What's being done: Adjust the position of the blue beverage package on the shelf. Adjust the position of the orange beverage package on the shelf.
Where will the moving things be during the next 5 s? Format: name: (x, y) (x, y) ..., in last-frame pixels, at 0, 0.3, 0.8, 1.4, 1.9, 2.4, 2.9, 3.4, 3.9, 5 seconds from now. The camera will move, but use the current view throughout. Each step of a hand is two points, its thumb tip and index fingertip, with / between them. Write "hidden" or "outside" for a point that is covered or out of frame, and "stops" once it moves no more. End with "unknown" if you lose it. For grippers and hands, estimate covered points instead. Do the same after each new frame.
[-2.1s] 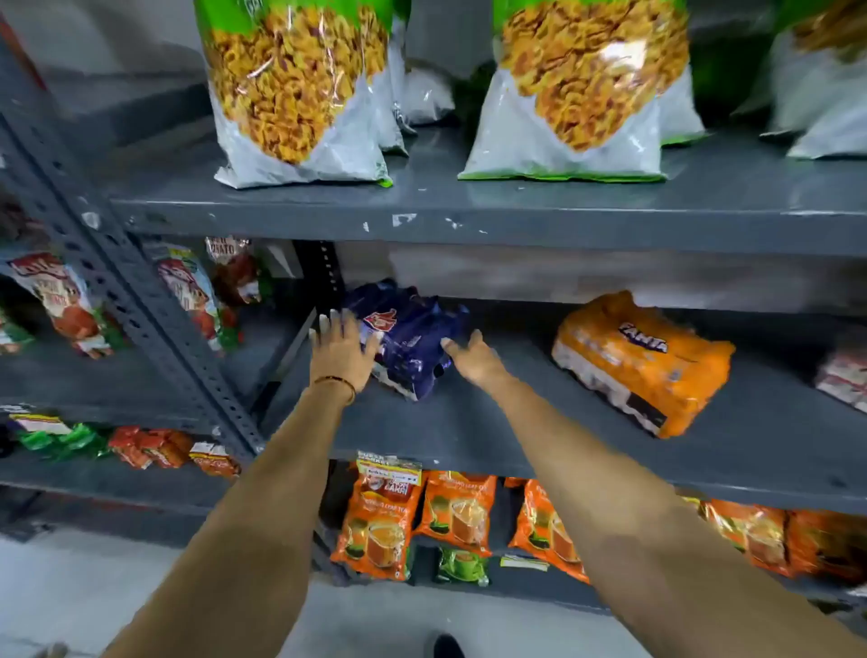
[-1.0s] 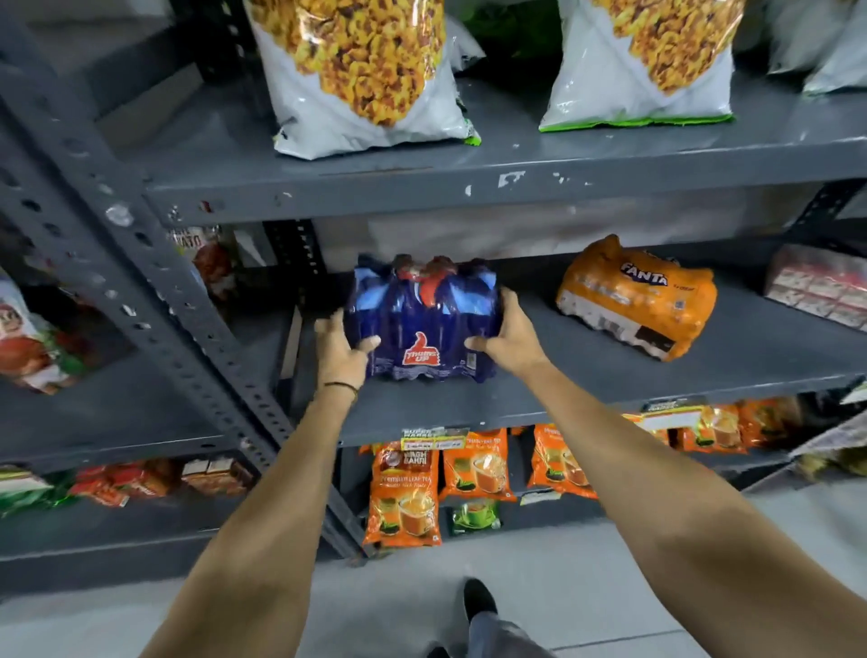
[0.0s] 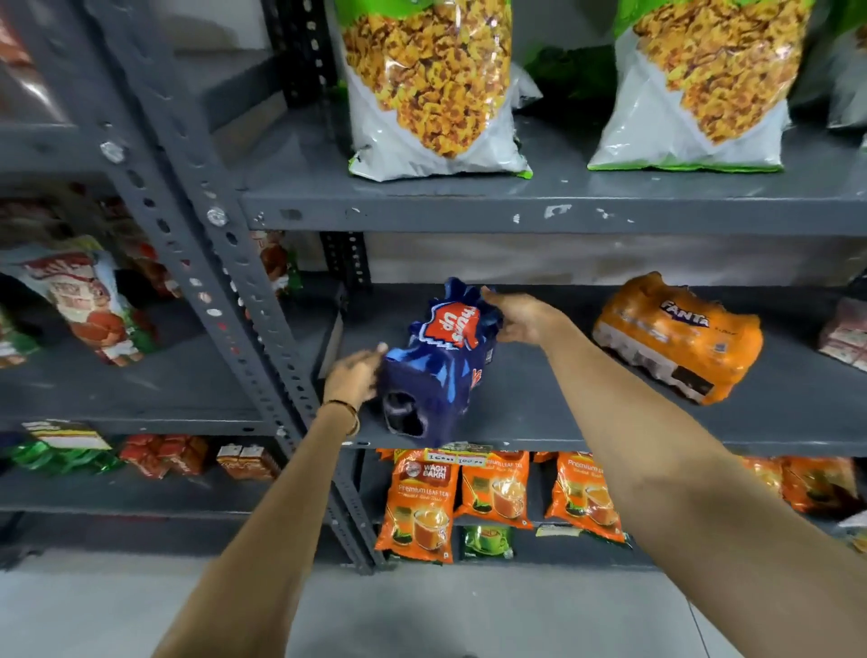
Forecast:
blue Thums Up bottle pack: (439, 362) (451, 361) (456, 363) (455, 368) (445, 382) stops
left hand: (387, 348)/(388, 352) (411, 352)/(401, 371) (424, 293)/(416, 279) (407, 322)/(383, 303) (394, 335)/(366, 316) (396, 327)/(369, 310) (388, 332)/(367, 312) (422, 313)/(393, 288) (641, 269)/(604, 270) (668, 360)/(631, 326)
right hand: (475, 293)/(473, 307) (430, 284)/(438, 301) (463, 366)/(473, 337) (495, 341)/(498, 305) (487, 351)/(491, 314) (488, 340)/(493, 309) (489, 347)/(490, 318) (547, 309)/(566, 296) (761, 323)/(771, 336) (763, 363)/(794, 331)

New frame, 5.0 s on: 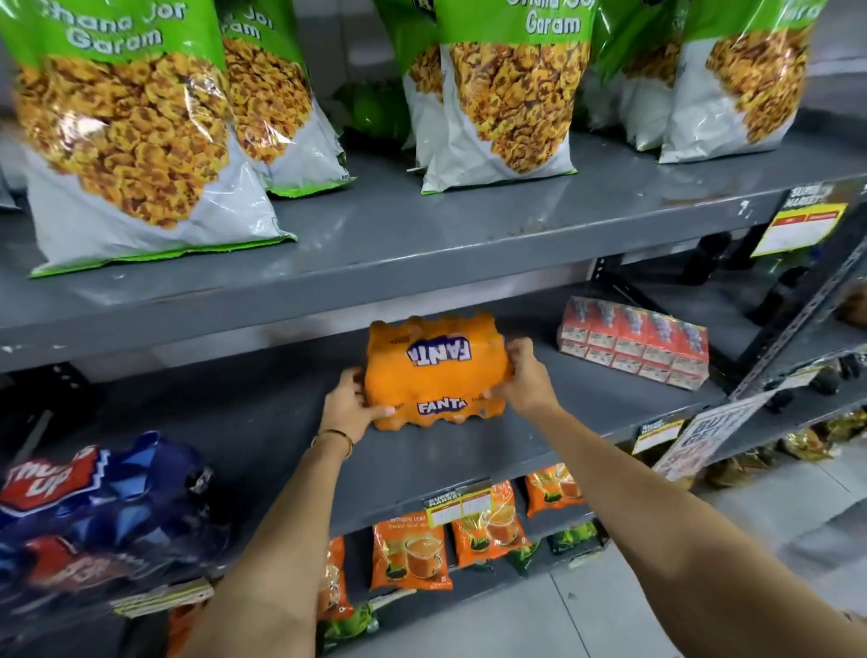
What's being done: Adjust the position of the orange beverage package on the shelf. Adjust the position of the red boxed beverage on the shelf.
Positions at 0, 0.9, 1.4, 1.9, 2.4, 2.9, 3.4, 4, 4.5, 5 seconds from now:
orange Fanta bottle pack: (436, 370) (447, 385) (447, 386) (447, 383) (453, 400) (467, 423) (470, 423) (468, 416) stops
red Maaza carton pack: (633, 342) (633, 342) (633, 342) (633, 342) (633, 342) (633, 342) (633, 342) (633, 342) (618, 343) (604, 355)
left hand: (395, 414)/(365, 380) (376, 364)/(421, 398) (401, 314)/(372, 314) (402, 356)/(368, 344) (399, 372)/(373, 363) (417, 392)/(387, 382) (413, 391)/(382, 382) (449, 355)/(411, 319) (621, 296)/(583, 306) (602, 290)/(576, 313)
right hand: (482, 394)/(507, 352) (431, 316)/(442, 337) (441, 383)/(471, 355) (495, 369)/(486, 317) (503, 382)/(492, 331) (524, 402)/(511, 347) (525, 402)/(512, 347) (587, 349)/(611, 315) (706, 315)/(700, 330) (673, 307)/(667, 328)

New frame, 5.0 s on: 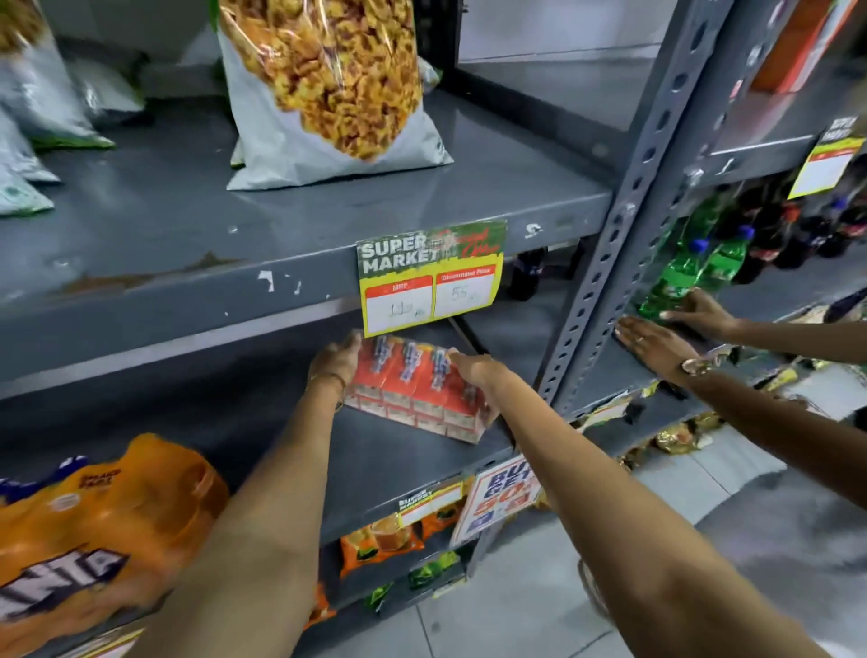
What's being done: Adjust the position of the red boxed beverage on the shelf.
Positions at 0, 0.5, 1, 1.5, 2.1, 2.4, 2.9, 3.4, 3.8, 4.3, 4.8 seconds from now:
red Maaza carton pack: (417, 387) (385, 397) (397, 418) (390, 413) (383, 415) (377, 415) (382, 438) (389, 450) (386, 454) (392, 447) (411, 441)
left hand: (360, 327)/(347, 352) (275, 384)/(305, 400) (306, 383)/(320, 407) (343, 415)/(392, 463) (332, 380)/(307, 358) (326, 404)/(282, 382) (337, 441)/(296, 418) (335, 451)/(293, 433) (269, 472)/(315, 464) (296, 463)/(330, 469) (317, 451)/(347, 468)
right hand: (443, 347)/(453, 367) (474, 355)/(469, 365) (431, 375)/(403, 405) (361, 333)/(358, 369) (437, 452)/(437, 387) (455, 408)/(441, 390) (479, 416)/(439, 374) (478, 447)/(455, 378) (481, 409)/(457, 432) (467, 404)/(468, 423) (486, 399)/(484, 412)

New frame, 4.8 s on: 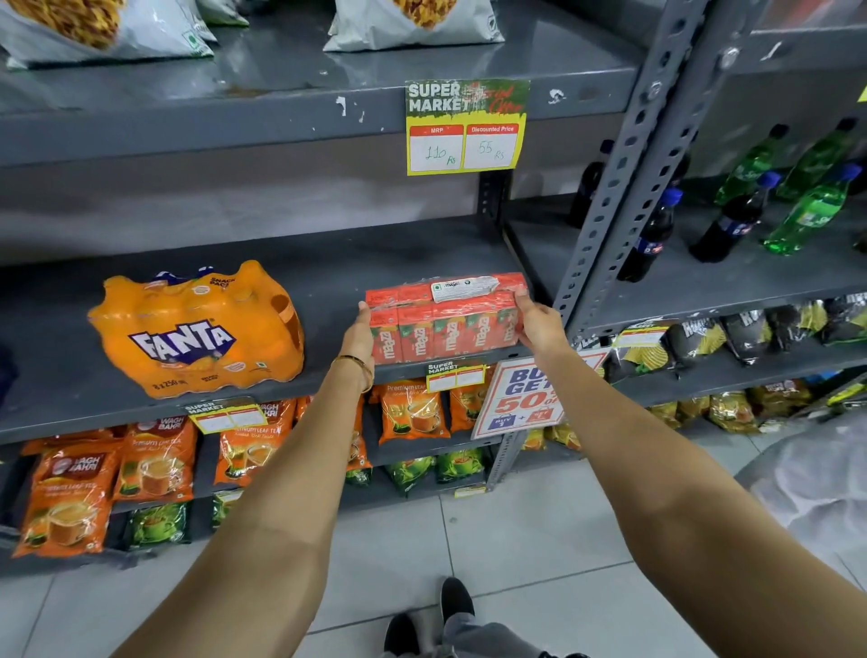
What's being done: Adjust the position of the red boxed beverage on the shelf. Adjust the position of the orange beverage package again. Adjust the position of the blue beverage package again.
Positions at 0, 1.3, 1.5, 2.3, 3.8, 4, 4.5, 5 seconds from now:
blue Thums Up bottle pack: (7, 374) (7, 374) (7, 374) (7, 374) (7, 374) (7, 374) (7, 374) (49, 352)
red Maaza carton pack: (446, 319) (503, 307) stops
left hand: (369, 302)/(390, 319) (112, 283)/(93, 261) (76, 291)/(71, 297) (113, 298)/(118, 296) (104, 301)/(102, 300) (96, 308)/(82, 309) outside outside
right hand: (515, 291)/(514, 308) (274, 296)/(319, 279) (194, 281)/(261, 275) (224, 291)/(269, 295) (208, 290)/(254, 296) (197, 284)/(272, 280) outside outside

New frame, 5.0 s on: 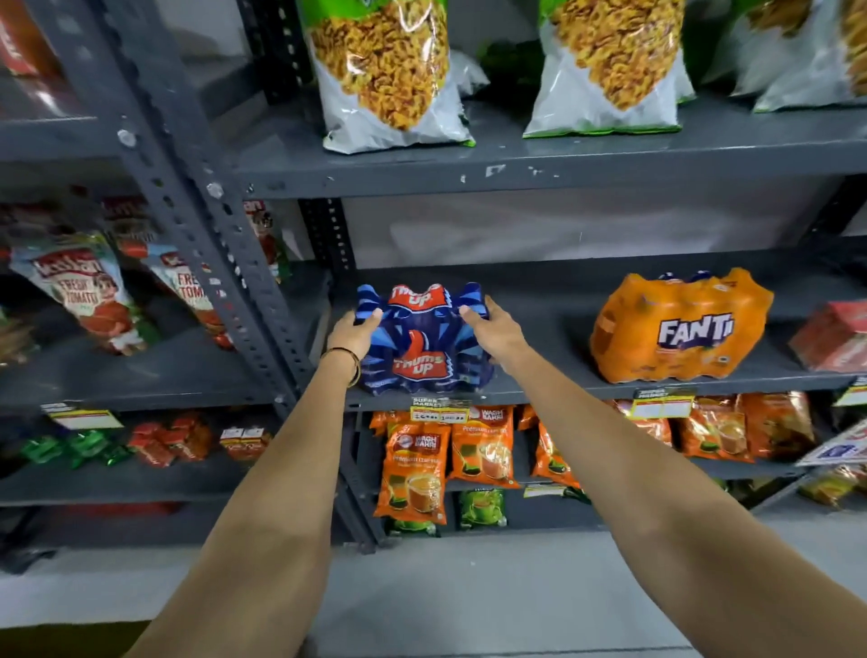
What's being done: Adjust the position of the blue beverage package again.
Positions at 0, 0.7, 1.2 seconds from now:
left hand: (381, 307)/(362, 314) (393, 308)/(381, 314) (392, 307)/(377, 314)
right hand: (458, 302)/(474, 301) (481, 308)/(490, 300) (481, 306)/(490, 299)

